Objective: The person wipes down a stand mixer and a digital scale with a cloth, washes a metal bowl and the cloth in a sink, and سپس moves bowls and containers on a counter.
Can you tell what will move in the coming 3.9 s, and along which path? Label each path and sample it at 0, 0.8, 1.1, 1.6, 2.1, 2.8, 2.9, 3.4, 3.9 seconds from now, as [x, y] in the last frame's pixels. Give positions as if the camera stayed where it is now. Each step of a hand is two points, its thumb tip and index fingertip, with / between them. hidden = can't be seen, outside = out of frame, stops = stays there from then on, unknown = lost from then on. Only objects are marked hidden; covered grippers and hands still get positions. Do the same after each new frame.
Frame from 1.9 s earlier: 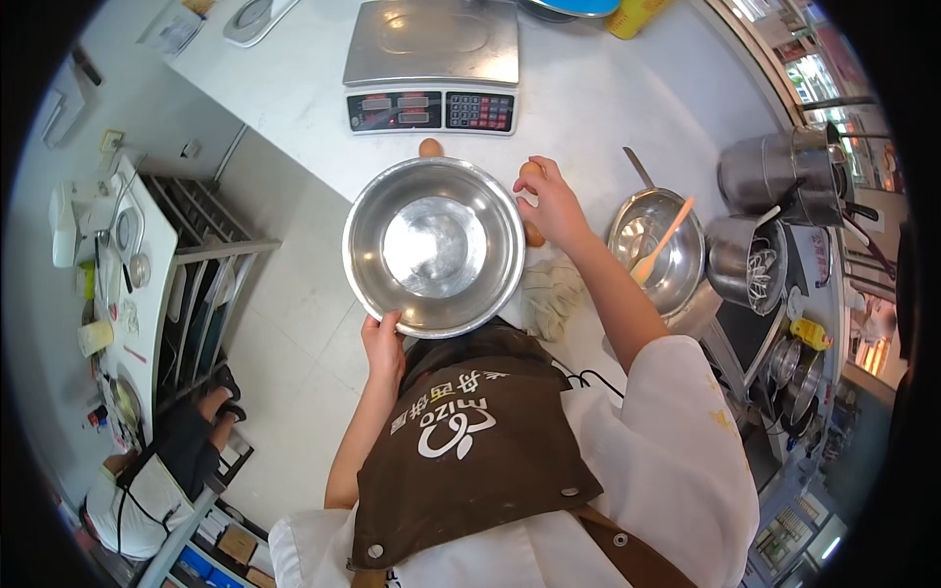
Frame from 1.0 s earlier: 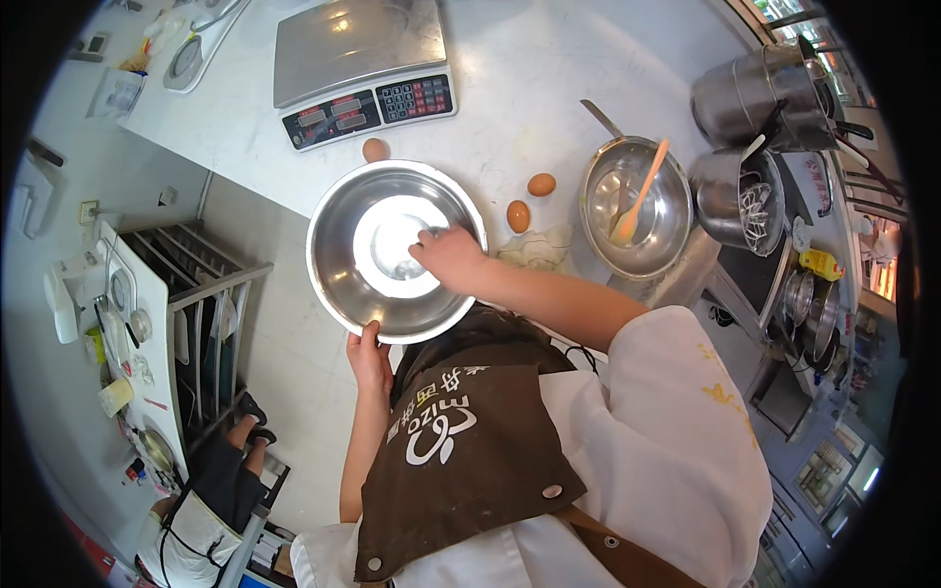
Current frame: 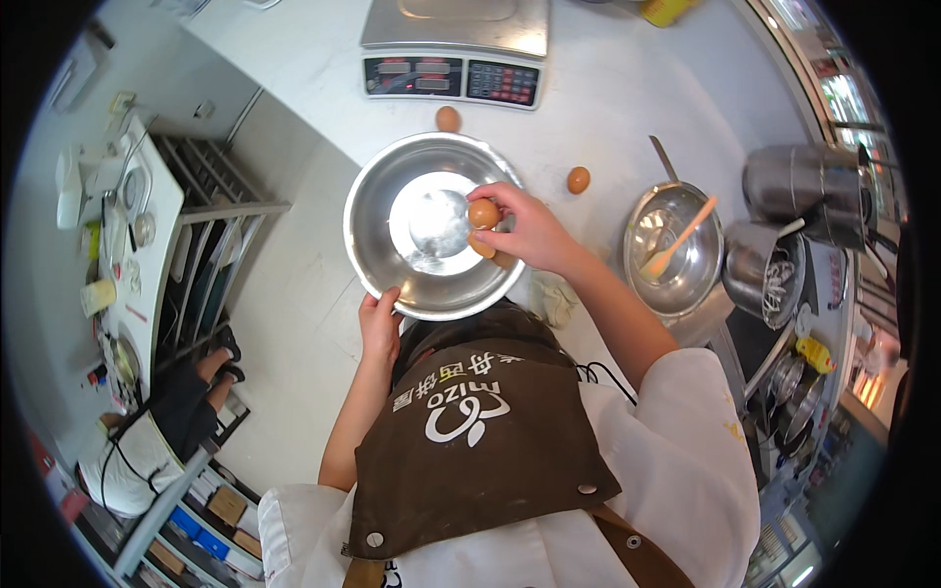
large steel mixing bowl: [437, 226] [441, 227] [441, 229] [431, 237] [412, 247] [412, 233] [413, 232] [389, 229] [344, 319]
brown egg: [482, 245] [482, 245] [482, 245] [482, 245] [482, 245] [482, 245] [482, 245] [482, 245] [381, 293]
brown egg: [484, 213] [367, 196] [367, 196] [367, 196] [367, 196] [367, 196] [367, 196] [367, 196] [269, 315]
brown egg: [578, 179] [578, 179] [543, 174] [493, 184] [409, 205] [409, 205] [409, 205] [409, 205] [308, 296]
brown egg: [447, 119] [447, 119] [447, 119] [447, 119] [445, 119] [430, 171] [428, 178] [418, 215] [348, 295]
off-white cleaning cloth: [551, 298] [551, 298] [551, 298] [551, 298] [551, 298] [551, 298] [551, 298] [550, 287] [435, 309]
left hand: [395, 289]/[395, 280] [402, 291]/[405, 284] [397, 293]/[398, 285] [391, 303]/[392, 295] [379, 318]/[380, 311] [373, 301]/[375, 295] [370, 297]/[371, 291] [342, 293]/[342, 286] [341, 391]/[335, 385]
right hand: [482, 235]/[473, 199] [481, 189]/[474, 171] [541, 179]/[548, 163] [464, 236]/[458, 216] [438, 123]/[447, 108] [428, 247]/[415, 231] [430, 247]/[418, 231] [573, 296]/[562, 268] [507, 274]/[512, 268]

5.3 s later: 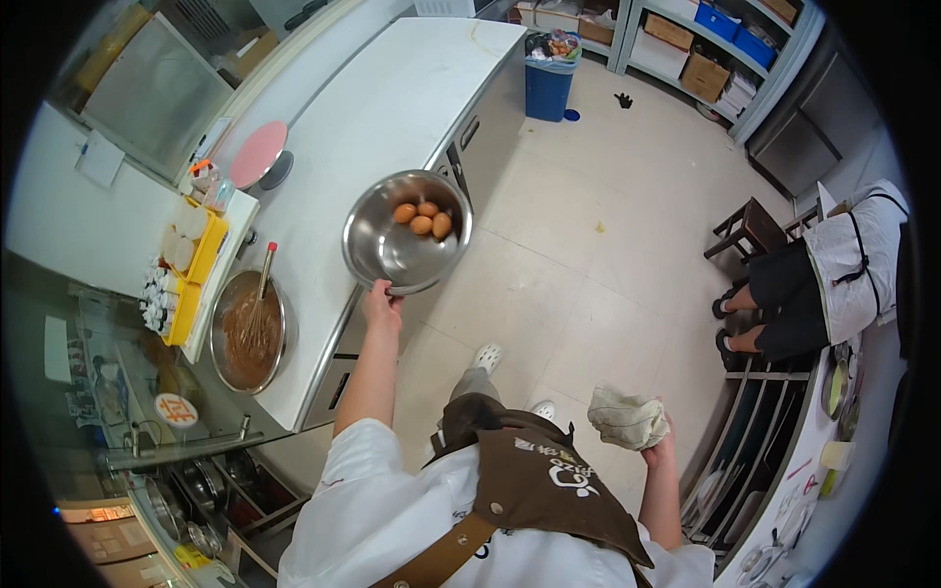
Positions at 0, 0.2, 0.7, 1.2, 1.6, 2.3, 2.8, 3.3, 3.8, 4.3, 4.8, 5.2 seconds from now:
large steel mixing bowl: [407, 232] [366, 216] [356, 204] hidden hidden hidden hidden hidden hidden hidden hidden hidden
brown egg: [441, 225] [390, 202] hidden hidden hidden hidden hidden hidden hidden hidden hidden hidden
brown egg: [404, 213] [356, 196] hidden hidden hidden hidden hidden hidden hidden hidden hidden hidden
brown egg: [428, 210] [377, 192] hidden hidden hidden hidden hidden hidden hidden hidden hidden hidden
brown egg: [421, 225] [376, 212] hidden hidden hidden hidden hidden hidden hidden hidden hidden hidden
off-white cleaning cloth: [626, 417] [621, 394] [592, 411] [586, 580] outside outside outside outside outside outside outside outside
left hand: [387, 280]/[384, 282] [358, 261]/[358, 262] [382, 247]/[395, 253] [592, 534]/[591, 536] outside outside outside outside outside outside outside outside
right hand: [662, 398]/[645, 399] [658, 389]/[640, 386] [615, 418]/[612, 415] [567, 564]/[592, 564] outside outside outside outside outside outside outside outside

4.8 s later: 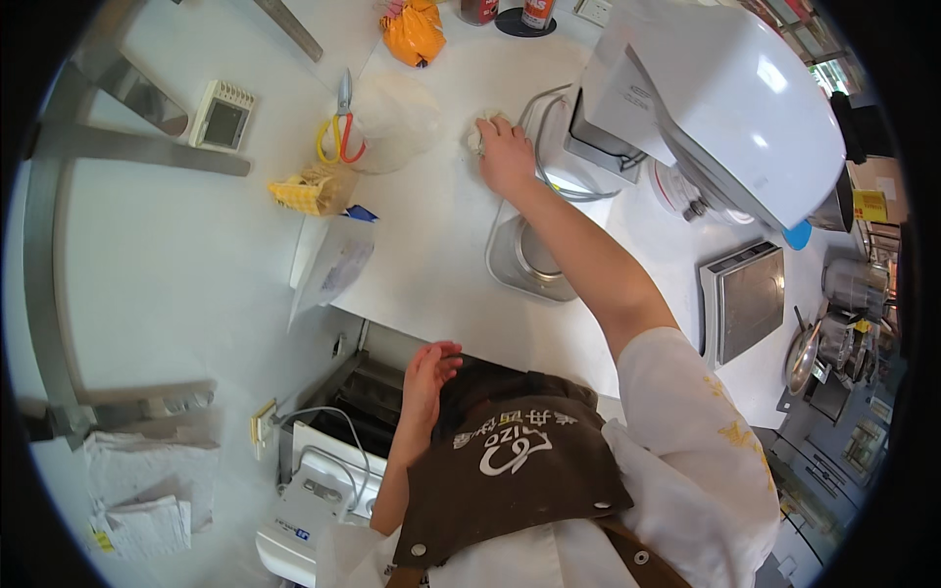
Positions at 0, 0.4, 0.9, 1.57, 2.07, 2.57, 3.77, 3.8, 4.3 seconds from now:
off-white cleaning cloth: [484, 134] [434, 306] [495, 195] [456, 257] [451, 198] [447, 206] [368, 247] [364, 245] [327, 273]
white pouch with blue print: [332, 265] [332, 265] [332, 265] [332, 265] [332, 265] [332, 265] [248, 326] [244, 335] [237, 359]
left hand: [434, 348]/[449, 345] [394, 333]/[408, 328] [378, 324]/[394, 319] [377, 326]/[391, 321] [398, 330]/[410, 326] [304, 302]/[284, 292] [223, 375]/[239, 377] [218, 386]/[234, 388] [209, 408]/[224, 407]
right hand: [489, 153]/[482, 126] [431, 325]/[416, 319] [499, 212]/[498, 204] [456, 290]/[452, 274] [441, 244]/[432, 216] [438, 248]/[430, 218] [363, 268]/[345, 254] [356, 268]/[338, 254] [329, 301]/[315, 301]

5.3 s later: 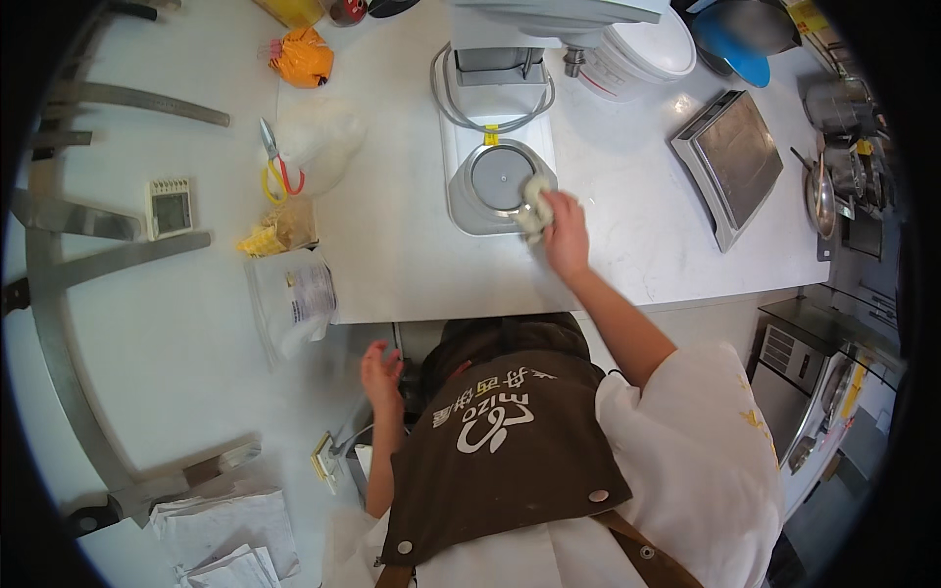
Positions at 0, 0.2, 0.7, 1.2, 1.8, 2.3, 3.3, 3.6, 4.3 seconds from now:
off-white cleaning cloth: [535, 209] [472, 257] [472, 205] [464, 205] [498, 163] [549, 196] [548, 139] [574, 111] outside
white stand mixer: [507, 51] [507, 51] [507, 51] [507, 51] [507, 51] [507, 51] [507, 51] [507, 51] outside
left hand: [374, 349]/[378, 342] [420, 336]/[422, 328] [456, 297]/[463, 293] [442, 315]/[448, 311] [444, 315]/[450, 311] [449, 318]/[454, 312] [460, 274]/[463, 271] [380, 174]/[376, 165] outside
right hand: [556, 218]/[547, 192] [487, 274]/[474, 265] [487, 183]/[465, 162] [465, 223]/[451, 204] [512, 155]/[498, 130] [551, 243]/[542, 244] [560, 143]/[555, 137] [586, 115]/[577, 106] outside

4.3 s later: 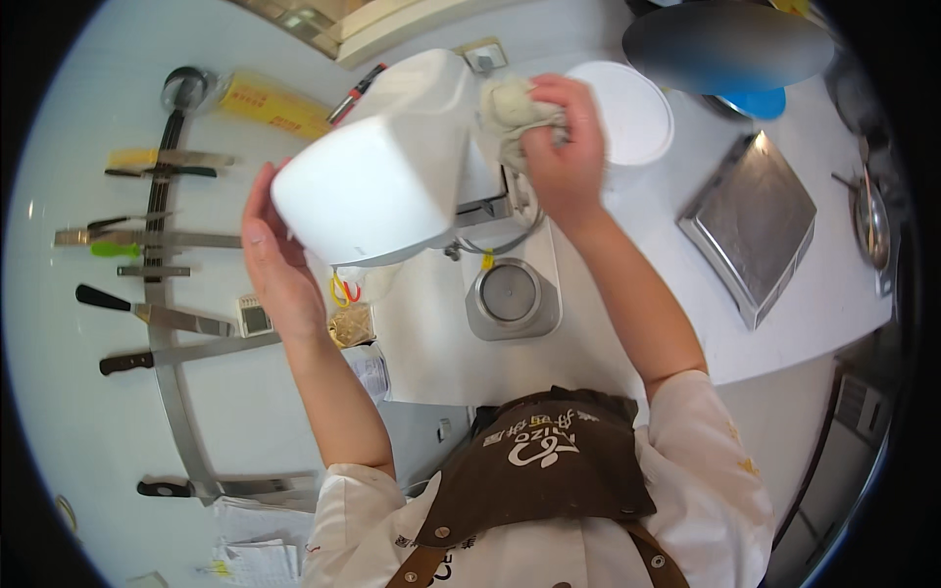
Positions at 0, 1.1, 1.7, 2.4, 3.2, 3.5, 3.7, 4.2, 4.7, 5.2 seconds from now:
off-white cleaning cloth: [516, 125] [399, 69] [391, 128] [394, 160] [444, 60] [222, 206] [334, 159] [590, 249] [505, 234] [568, 270]
white stand mixer: [390, 169] [389, 160] [389, 160] [389, 160] [389, 160] [389, 160] [389, 160] [389, 160] [415, 154] [454, 211]
left hand: [245, 219]/[267, 169] [278, 322]/[295, 286] [272, 298]/[297, 261] [326, 358]/[349, 335] [338, 354]/[364, 332] [329, 314]/[360, 287] [331, 320]/[362, 293] [271, 284]/[269, 243] [272, 177]/[284, 146] [418, 360]/[384, 304]
right hand: [527, 126]/[524, 100] [401, 61]/[403, 65] [401, 265]/[393, 256] [411, 261]/[402, 253] [407, 56]/[405, 57] [239, 192]/[220, 187] [352, 246]/[333, 243] [608, 257]/[590, 222] [520, 249]/[519, 206] [572, 259]/[572, 238]

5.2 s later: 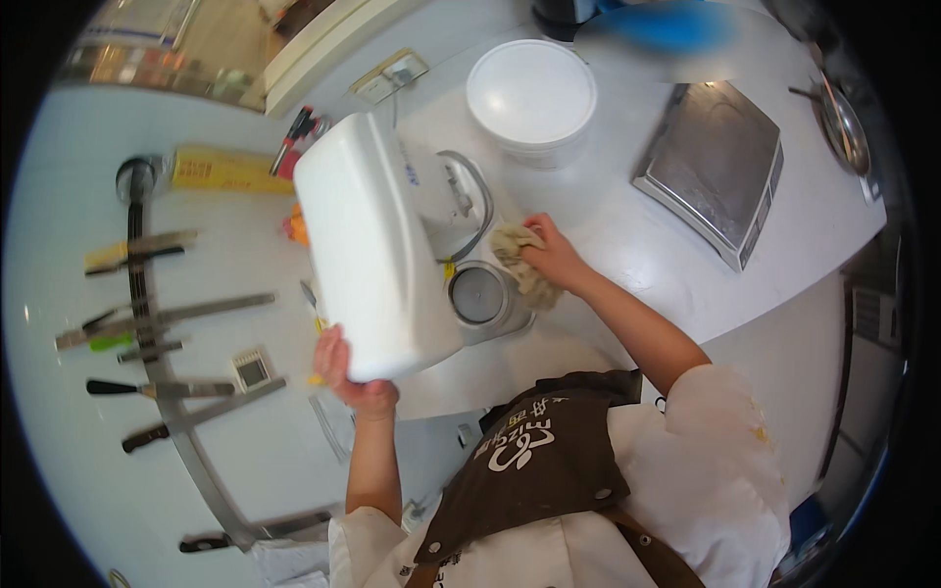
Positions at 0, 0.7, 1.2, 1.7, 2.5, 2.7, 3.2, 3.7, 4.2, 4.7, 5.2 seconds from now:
off-white cleaning cloth: [523, 262] [368, 288] [347, 351] [330, 230] [354, 318] [375, 330] [418, 284] [396, 151] [518, 217] [457, 188] [538, 289]
white stand mixer: [379, 243] [337, 294] [337, 294] [337, 294] [337, 294] [337, 294] [373, 221] [365, 228] [349, 239] [347, 254] [349, 246]
left hand: [380, 386]/[341, 342] [364, 405]/[345, 374] [392, 373]/[380, 351] [367, 379]/[358, 361] [355, 383]/[332, 336] [339, 392]/[302, 344] [417, 346]/[416, 331] [376, 357]/[376, 350] [344, 341]/[335, 325] [347, 343]/[345, 328] [347, 337]/[345, 323]
right hand: [524, 250]/[520, 229] [350, 253]/[308, 230] [381, 396]/[353, 380] [354, 283]/[365, 266] [392, 341]/[367, 338] [423, 346]/[396, 342] [446, 313]/[434, 259] [407, 178]/[407, 155] [525, 212]/[525, 196] [466, 203]/[458, 185] [541, 277]/[531, 256]

